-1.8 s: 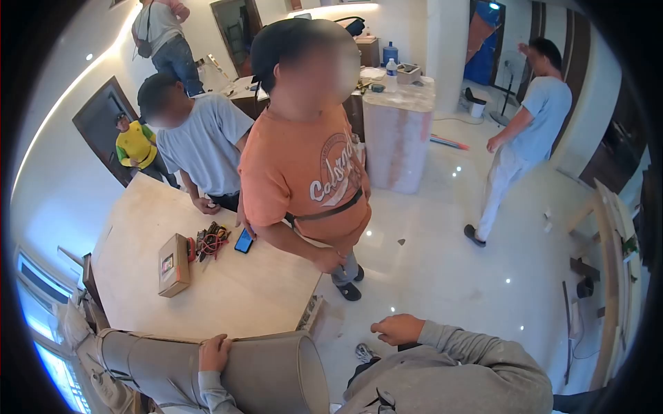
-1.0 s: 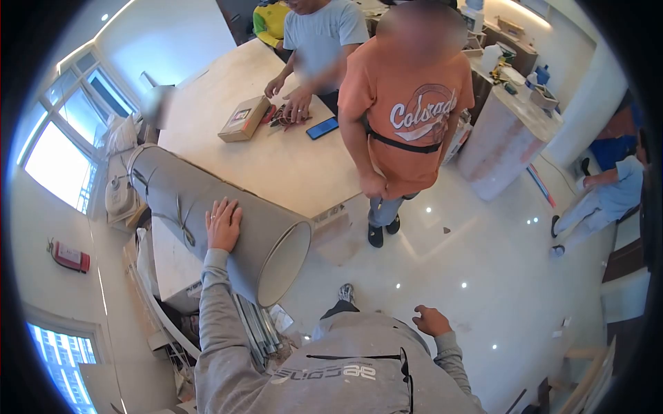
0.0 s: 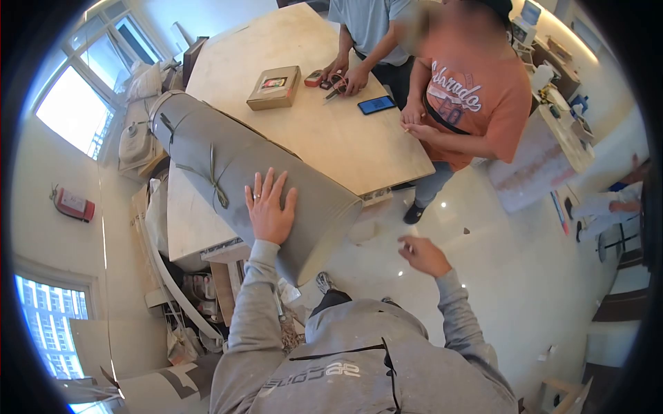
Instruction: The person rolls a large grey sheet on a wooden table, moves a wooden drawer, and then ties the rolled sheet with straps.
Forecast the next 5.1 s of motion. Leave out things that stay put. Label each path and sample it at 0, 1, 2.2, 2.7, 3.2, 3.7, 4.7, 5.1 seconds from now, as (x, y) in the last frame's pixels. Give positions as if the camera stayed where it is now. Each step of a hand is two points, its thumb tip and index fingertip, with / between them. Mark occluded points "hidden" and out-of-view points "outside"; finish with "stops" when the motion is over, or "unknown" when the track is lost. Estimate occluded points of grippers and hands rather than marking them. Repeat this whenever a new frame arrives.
rolled grey sheet tied with straps: (251, 176) (210, 164) (219, 159) (237, 151) (238, 155) (235, 149) (236, 159) (238, 160)
right hand: (401, 252)/(401, 242) (263, 187)/(265, 166) (264, 189)/(267, 166) (276, 130)/(285, 109) (281, 165)/(282, 149) (302, 168)/(301, 157) (354, 226)/(335, 217) (332, 195)/(321, 201)

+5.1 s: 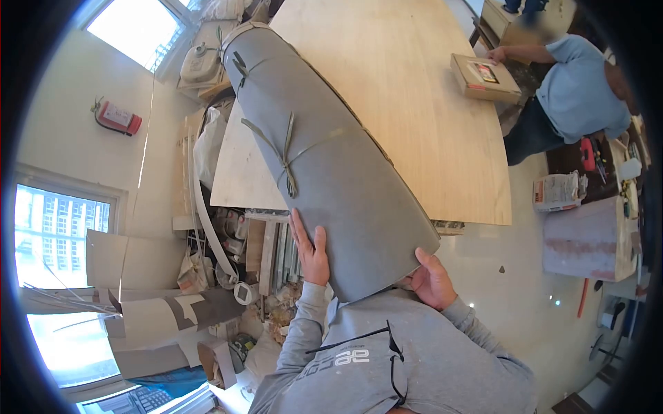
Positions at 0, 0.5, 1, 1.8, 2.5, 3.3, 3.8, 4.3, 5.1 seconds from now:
rolled grey sheet tied with straps: (326, 155) (353, 177) (344, 173) (340, 162) (330, 151) (344, 120) (353, 94) (360, 95) (384, 92)
left hand: (321, 228)/(294, 210) (311, 232)/(297, 217) (305, 238)/(302, 222) (311, 234)/(297, 223) (312, 232)/(301, 224) (381, 194)/(362, 197) (417, 156)/(413, 163) (425, 166)/(393, 151) (462, 143)/(454, 117)
right hand: (421, 250)/(405, 242) (409, 259)/(391, 256) (422, 276)/(407, 269) (437, 268)/(418, 258) (425, 231)/(413, 227) (468, 169)/(460, 163) (484, 128)/(484, 119) (479, 145)/(486, 130) (475, 169)/(470, 154)

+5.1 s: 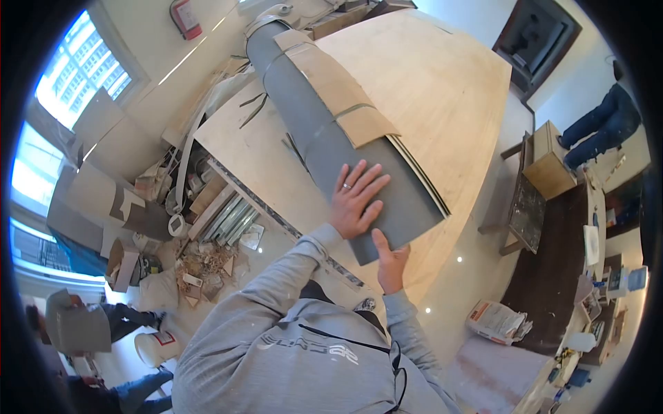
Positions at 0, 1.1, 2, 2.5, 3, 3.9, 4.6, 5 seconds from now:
rolled grey sheet tied with straps: (334, 122) (330, 121) (324, 123) (325, 123) (339, 122) (374, 130) (357, 123) (380, 98)
right hand: (376, 233)/(384, 219) (371, 238)/(372, 225) (368, 239)/(367, 231) (368, 241)/(367, 233) (366, 248)/(367, 235) (432, 217)/(433, 209) (418, 219)/(418, 219) (459, 175)/(455, 172)

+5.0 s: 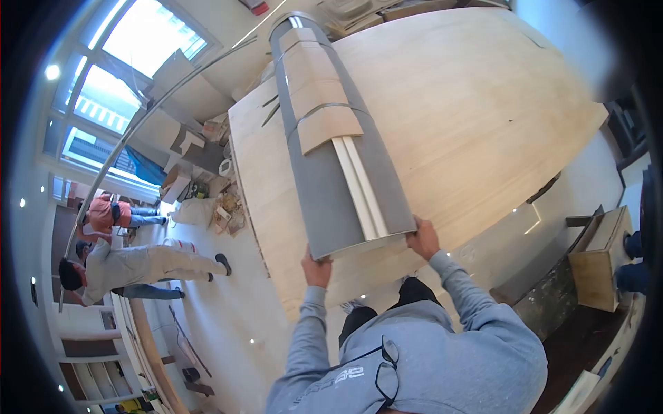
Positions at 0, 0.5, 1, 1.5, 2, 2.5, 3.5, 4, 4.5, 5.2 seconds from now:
rolled grey sheet tied with straps: (326, 119) (354, 107) (383, 110) (413, 103) (462, 154) (456, 158) (499, 76) (472, 75) (471, 73) (496, 56)
left hand: (327, 253)/(319, 240) (408, 234)/(397, 221) (408, 220)/(385, 202) (419, 215)/(405, 177) (443, 198)/(442, 153) (441, 226)/(436, 183) (551, 154)/(559, 126) (542, 154)/(542, 135) (550, 150)/(547, 132) (549, 134)/(553, 108)
right hand: (407, 228)/(406, 223) (472, 183)/(468, 175) (471, 182)/(469, 178) (474, 173)/(473, 168) (487, 168)/(489, 164) (490, 190)/(494, 184) (550, 125)/(546, 121) (536, 160)/(535, 133) (537, 150)/(536, 138) (553, 134)/(553, 134)

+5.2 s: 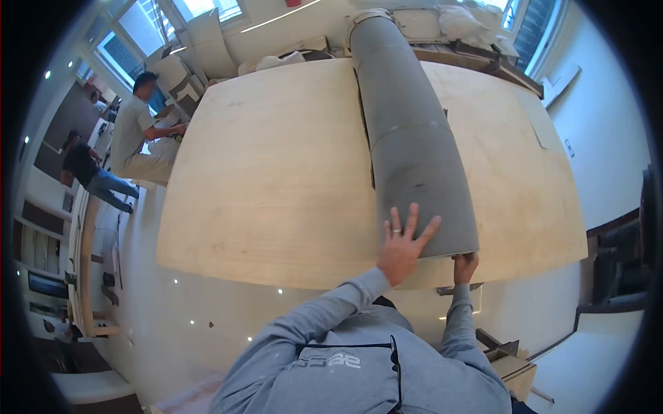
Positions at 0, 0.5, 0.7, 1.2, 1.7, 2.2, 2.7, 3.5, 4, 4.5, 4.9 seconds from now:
rolled grey sheet tied with straps: (412, 129) (468, 131) (484, 130) (501, 144) (510, 144) (475, 126) (438, 121) (513, 166) (534, 181) (562, 217) (567, 224)
left hand: (412, 247)/(434, 220) (504, 247)/(523, 221) (513, 259)/(529, 222) (511, 264)/(518, 216) (503, 243)/(495, 209) (409, 233)/(409, 209) (342, 195)/(349, 170) (444, 236)/(453, 201) (499, 266)/(529, 243) (520, 293)/(546, 277) (543, 303)/(559, 283)
right hand: (459, 248)/(458, 248) (515, 235)/(525, 226) (531, 229)/(539, 217) (548, 234)/(549, 231) (535, 235)/(536, 235) (491, 244)/(496, 240) (416, 240)/(424, 236) (475, 282)/(507, 272) (511, 290)/(525, 287) (536, 306)/(544, 299) (536, 308)/(534, 304)

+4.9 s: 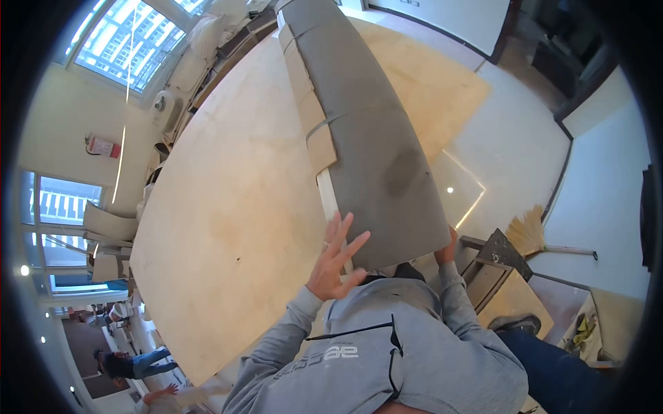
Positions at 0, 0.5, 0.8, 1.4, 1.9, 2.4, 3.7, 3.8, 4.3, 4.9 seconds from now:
rolled grey sheet tied with straps: (357, 124) (364, 122) (372, 120) (377, 102) (381, 82) (389, 79) (411, 31) (412, 32) (422, 22) outside
left hand: (364, 270)/(364, 231) (366, 229)/(343, 194) (353, 210)/(363, 204) (363, 194)/(387, 188) (409, 167)/(423, 161) (411, 162)/(419, 160) (436, 154)/(433, 142) (437, 151)/(434, 138) (457, 159)/(448, 153) (505, 119)/(501, 127)
right hand: (433, 228)/(432, 223) (454, 219)/(462, 201) (460, 219)/(465, 199) (473, 196)/(475, 155) (492, 134)/(485, 98) (492, 126)/(487, 94) (495, 108)/(477, 71) (496, 103)/(475, 68) (505, 97)/(477, 70) (510, 36)/(500, 28)

